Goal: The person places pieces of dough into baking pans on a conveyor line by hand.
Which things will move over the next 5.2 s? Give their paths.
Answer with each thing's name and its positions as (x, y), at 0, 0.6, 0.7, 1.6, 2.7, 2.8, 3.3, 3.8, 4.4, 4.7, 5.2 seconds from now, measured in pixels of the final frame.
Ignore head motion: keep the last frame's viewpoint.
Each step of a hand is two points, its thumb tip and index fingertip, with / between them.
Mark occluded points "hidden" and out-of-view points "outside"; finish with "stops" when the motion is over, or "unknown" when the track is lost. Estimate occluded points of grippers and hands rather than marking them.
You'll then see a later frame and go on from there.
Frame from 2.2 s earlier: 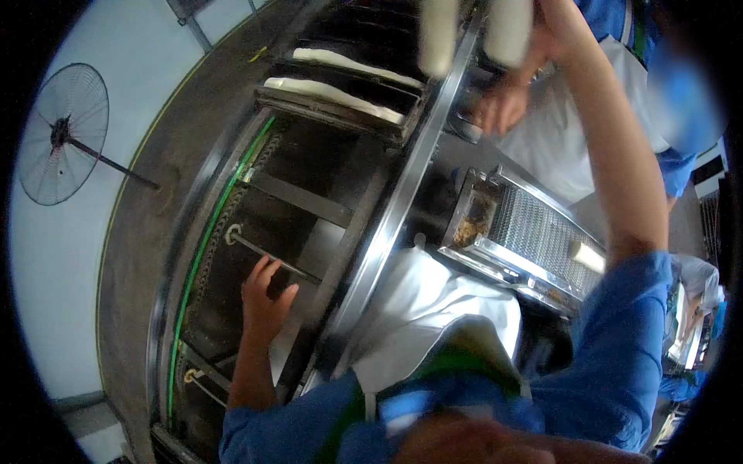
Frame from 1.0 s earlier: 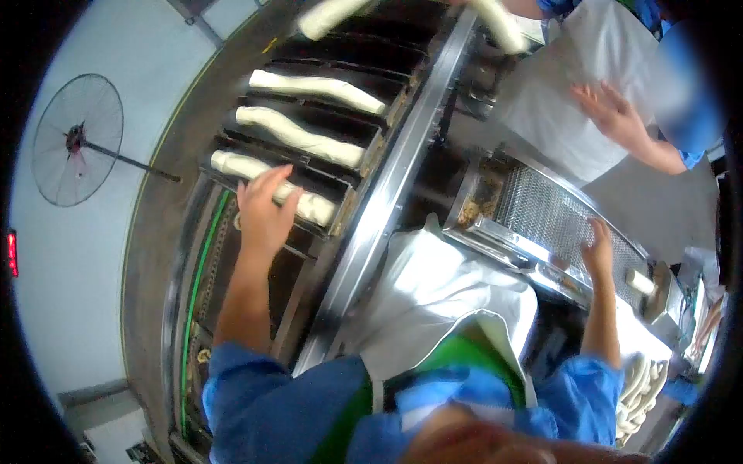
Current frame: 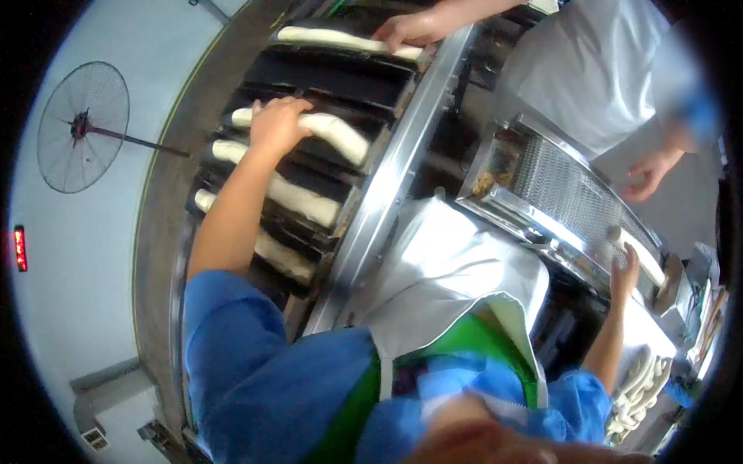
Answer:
long white dough log: (311, 121) (276, 172) stops
long white dough log: (641, 255) (641, 255) (641, 255) (559, 150) (237, 160) (231, 163) (229, 204) (234, 194) (239, 183) (246, 179) (250, 208)
black five-slot baking pan: (302, 137) (302, 137) (302, 137) (227, 252) (204, 242) (202, 244) (190, 245) (156, 287) (196, 243) (174, 227) (237, 243)
left hand: (309, 133)/(310, 115) (218, 253)/(196, 247) (213, 287)/(201, 289) (232, 316)/(227, 310) (236, 323)/(230, 315) (235, 324)/(231, 315) (231, 339)/(228, 326) (223, 340)/(222, 329) (220, 343)/(217, 336) (195, 325)/(179, 314) (299, 136)/(285, 112)
right hand: (618, 260)/(628, 243) (636, 278)/(646, 261) (640, 277)/(648, 258) (556, 152)/(554, 141) (258, 143)/(254, 124) (249, 141)/(237, 119) (278, 220)/(290, 181) (262, 184)/(251, 175) (292, 214)/(273, 197) (310, 225)/(303, 211) (586, 225)/(590, 208)

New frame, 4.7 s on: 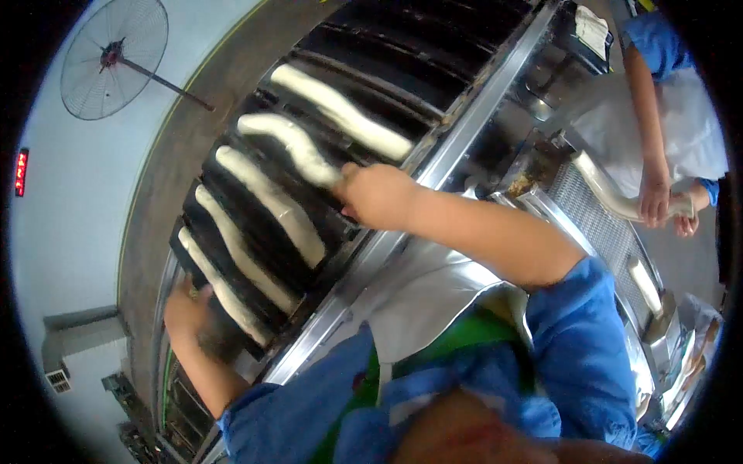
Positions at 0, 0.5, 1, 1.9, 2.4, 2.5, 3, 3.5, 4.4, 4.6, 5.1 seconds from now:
long white dough log: (306, 154) (305, 184) hidden hidden hidden hidden hidden hidden hidden hidden hidden
long white dough log: hidden hidden (675, 312) (675, 312) (675, 312) (675, 312) (658, 283) (670, 234) (341, 107) stops
black five-slot baking pan: (279, 203) (269, 230) (250, 243) hidden hidden hidden hidden hidden hidden hidden hidden
black five-slot baking pan: (406, 46) (406, 46) (406, 46) (373, 67) (386, 63) (385, 61) (390, 64) (364, 73) (365, 90) stops
left hand: (211, 294)/(194, 279) (366, 123)/(353, 94) (321, 198)/(295, 170) (319, 186)/(286, 173) (322, 182)/(295, 166) (316, 183)/(286, 165) (329, 182)/(290, 161) (309, 198)/(275, 174) (349, 215)/(293, 184) (350, 217)/(295, 185) (349, 224)/(295, 190)
right hand: (357, 210)/(350, 195) (596, 256)/(602, 242) (606, 305)/(617, 299) (626, 296)/(638, 293) (655, 287)/(662, 278) (656, 292)/(665, 281) (643, 288)/(649, 279) (651, 243)/(659, 231) (370, 149)/(375, 117) (382, 145)/(379, 121) (394, 142)/(386, 127)

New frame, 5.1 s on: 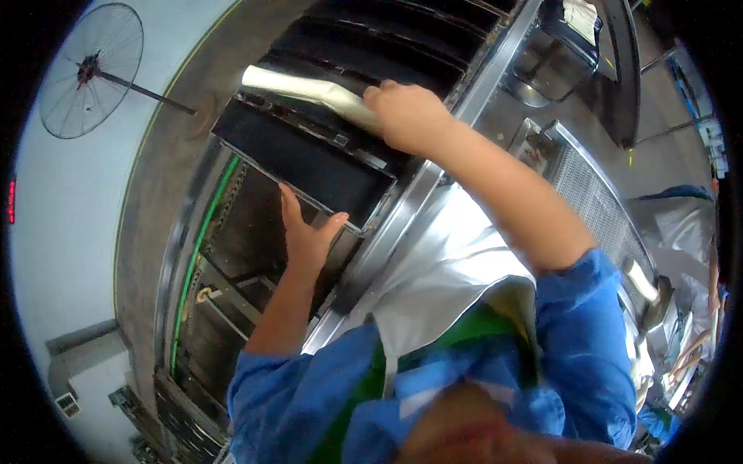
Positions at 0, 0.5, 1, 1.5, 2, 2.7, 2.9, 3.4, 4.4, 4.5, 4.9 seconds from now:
long white dough log: (331, 95) (328, 107) (325, 128) (326, 114) (316, 115) stops
long white dough log: (641, 281) (641, 281) (641, 281) (641, 281) (606, 212) (554, 124) (232, 274) (272, 191) (415, 248) stops
black five-slot baking pan: (354, 79) (353, 86) (343, 96) (365, 83) (369, 79) (332, 84) (292, 145) (335, 94) hidden hidden hidden
left hand: (345, 216)/(284, 183) (334, 225)/(283, 191) (342, 232)/(283, 197) (338, 229)/(286, 194) (325, 213)/(280, 189) (338, 221)/(281, 190) (338, 229)/(280, 198) (340, 234)/(282, 202) unknown
right hand: (390, 126)/(380, 110) (371, 135)/(360, 117) (342, 141)/(322, 118) (361, 139)/(356, 121) (585, 225)/(601, 197) (580, 101)/(539, 75) (310, 105)/(302, 89) (331, 219)/(320, 193) (603, 276)/(616, 271) (604, 278)/(616, 274) (604, 291)/(615, 288)

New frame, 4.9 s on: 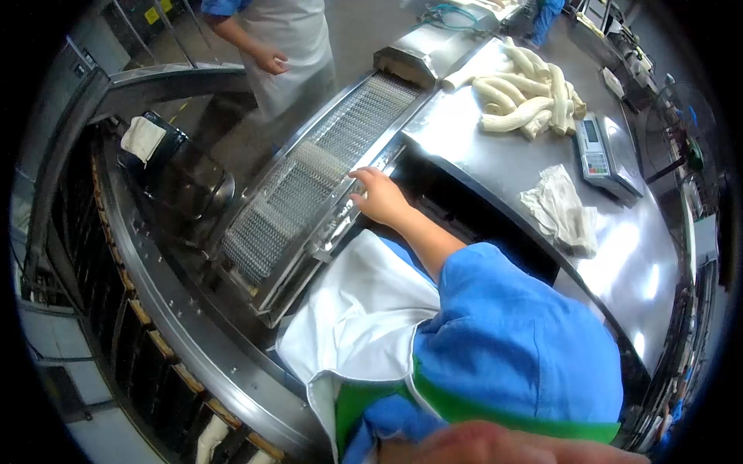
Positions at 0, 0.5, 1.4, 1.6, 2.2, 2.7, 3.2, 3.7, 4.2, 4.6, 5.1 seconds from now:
long white dough log: hidden hidden (399, 93) (399, 93) (399, 93) (365, 123) (353, 139) (301, 155) (272, 188) (153, 281) (201, 435)
right hand: (353, 198)/(352, 177) (442, 169)/(451, 151) (456, 171)/(462, 154) (456, 169)/(461, 153) (404, 112)/(400, 95) (392, 101)/(377, 93) (372, 131)/(362, 124) (313, 158)/(302, 140) (277, 186)/(283, 176) (129, 275)/(141, 277) (146, 402)/(143, 390)

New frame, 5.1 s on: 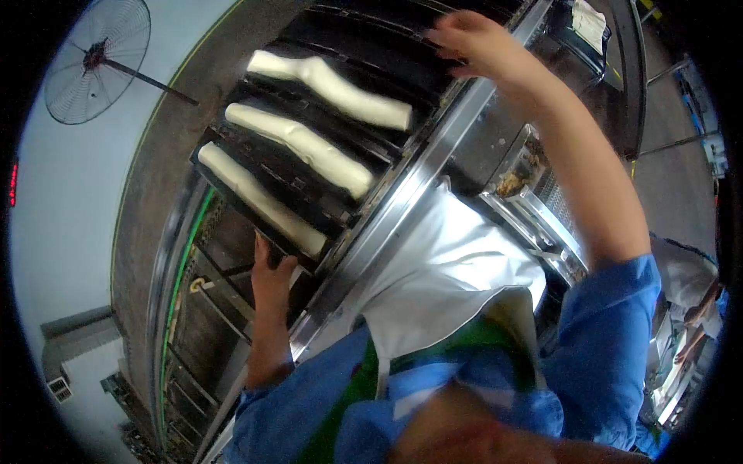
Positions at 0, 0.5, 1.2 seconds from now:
long white dough log: (646, 306) (646, 306) (609, 244)
black five-slot baking pan: (329, 95) (324, 105) (302, 101)
left hand: (294, 256)/(264, 231) (277, 262)/(254, 244) (253, 263)/(231, 244)
right hand: (438, 33)/(438, 28) (646, 250)/(649, 233) (622, 256)/(628, 246)

